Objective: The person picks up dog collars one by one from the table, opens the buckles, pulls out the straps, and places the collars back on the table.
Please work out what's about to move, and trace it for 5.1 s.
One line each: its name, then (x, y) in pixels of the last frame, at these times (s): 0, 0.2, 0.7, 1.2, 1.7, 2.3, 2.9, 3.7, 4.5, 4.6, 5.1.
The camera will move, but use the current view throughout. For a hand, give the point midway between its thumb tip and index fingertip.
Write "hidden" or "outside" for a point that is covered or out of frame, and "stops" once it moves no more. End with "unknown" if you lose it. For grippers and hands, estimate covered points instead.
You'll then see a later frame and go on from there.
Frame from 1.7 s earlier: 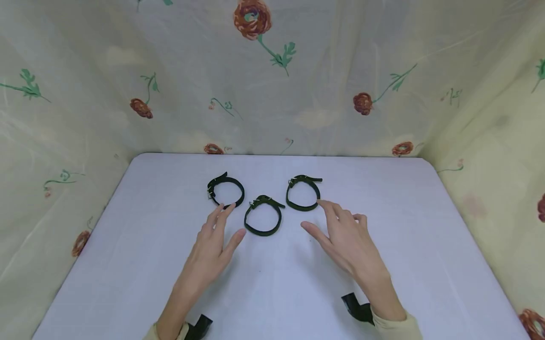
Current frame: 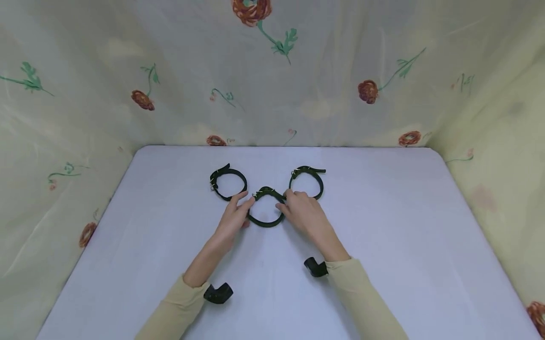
dark green dog collar: (267, 207) (267, 207) (269, 209) (265, 210) (264, 222) (268, 230) stops
left hand: (263, 193) (263, 193) (262, 197) (262, 200) (267, 212) (274, 222) stops
right hand: (291, 200) (290, 201) (295, 197) (291, 200) (290, 213) (277, 224) (279, 218) stops

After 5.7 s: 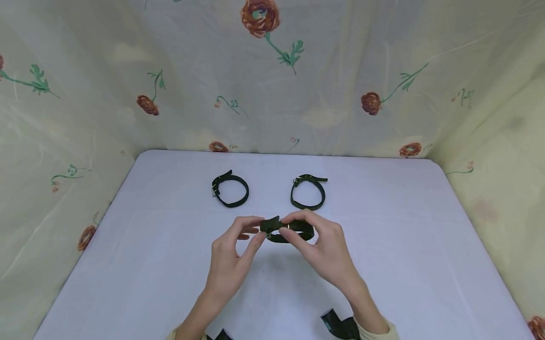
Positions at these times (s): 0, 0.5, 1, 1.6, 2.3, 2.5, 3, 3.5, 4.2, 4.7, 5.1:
dark green dog collar: (285, 230) (283, 233) (267, 233) (267, 232) (271, 234) (271, 234) (268, 236) (273, 249) (271, 243) (280, 235) (277, 239)
right hand: (292, 223) (292, 225) (284, 225) (281, 224) (285, 223) (285, 222) (282, 225) (284, 235) (282, 228) (292, 218) (290, 221)

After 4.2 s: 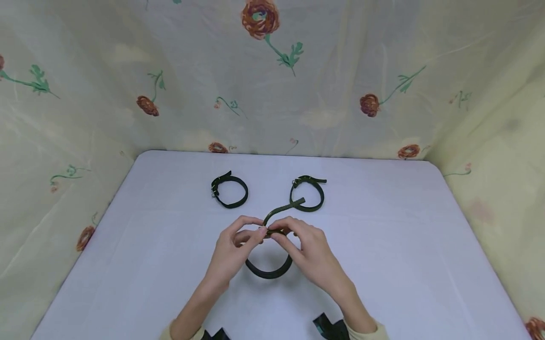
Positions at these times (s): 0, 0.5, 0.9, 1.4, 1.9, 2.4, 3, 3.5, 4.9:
dark green dog collar: (270, 244) (279, 236) (276, 240) (280, 235) (276, 241) (276, 243) (274, 247) (276, 245) (277, 271)
left hand: (276, 222) (275, 228) (277, 227) (273, 228) (276, 226) (274, 223) (276, 224) (274, 221) (251, 209)
right hand: (281, 228) (291, 218) (290, 222) (301, 214) (293, 219) (294, 218) (291, 219) (296, 215) (325, 206)

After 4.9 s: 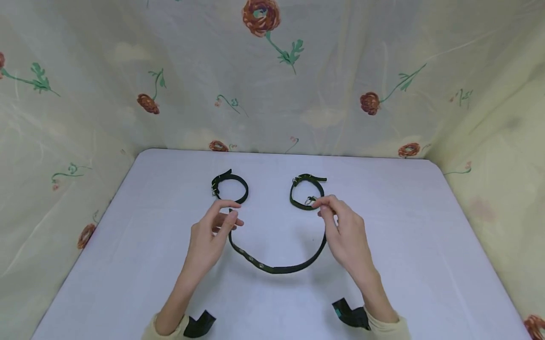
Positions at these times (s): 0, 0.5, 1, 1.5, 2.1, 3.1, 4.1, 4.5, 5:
dark green dog collar: (278, 268) (273, 251) (270, 216) (271, 211) (272, 218) (274, 221) (280, 220) stops
left hand: (252, 207) (227, 200) (208, 197) (207, 200) (216, 208) (216, 217) (276, 195) (296, 189) (300, 191)
right hand: (326, 204) (340, 202) (352, 206) (347, 209) (344, 215) (343, 218) (330, 195) stops

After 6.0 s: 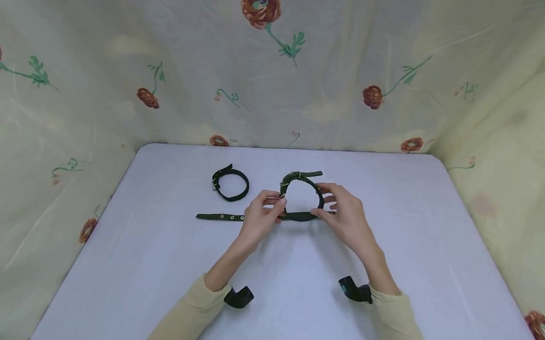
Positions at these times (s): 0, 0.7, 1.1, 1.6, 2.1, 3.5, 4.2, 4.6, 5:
dark green dog collar: (302, 195) (289, 216) (282, 221) (283, 228) (285, 230) (285, 227) (281, 227) (282, 224) (287, 223)
left hand: (295, 196) (283, 210) (276, 209) (283, 218) (288, 220) (284, 216) (282, 216) (280, 213) (272, 209)
right hand: (322, 197) (310, 212) (304, 218) (299, 217) (290, 220) (287, 217) (284, 216) (286, 215) (292, 212)

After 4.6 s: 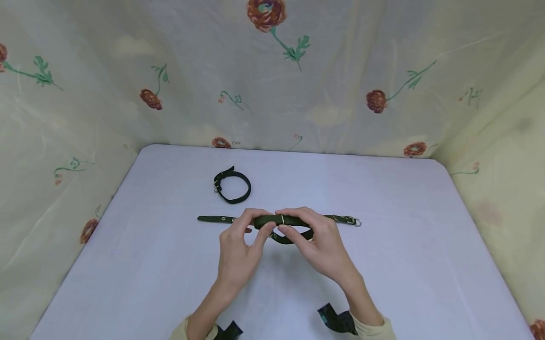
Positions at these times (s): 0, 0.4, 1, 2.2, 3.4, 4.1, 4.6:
dark green dog collar: (284, 228) (290, 227) (290, 225) (279, 228) (280, 233) (279, 234) (284, 242)
right hand: (288, 218) (295, 215) (295, 220) (292, 220) (288, 227) (287, 233) (289, 233)

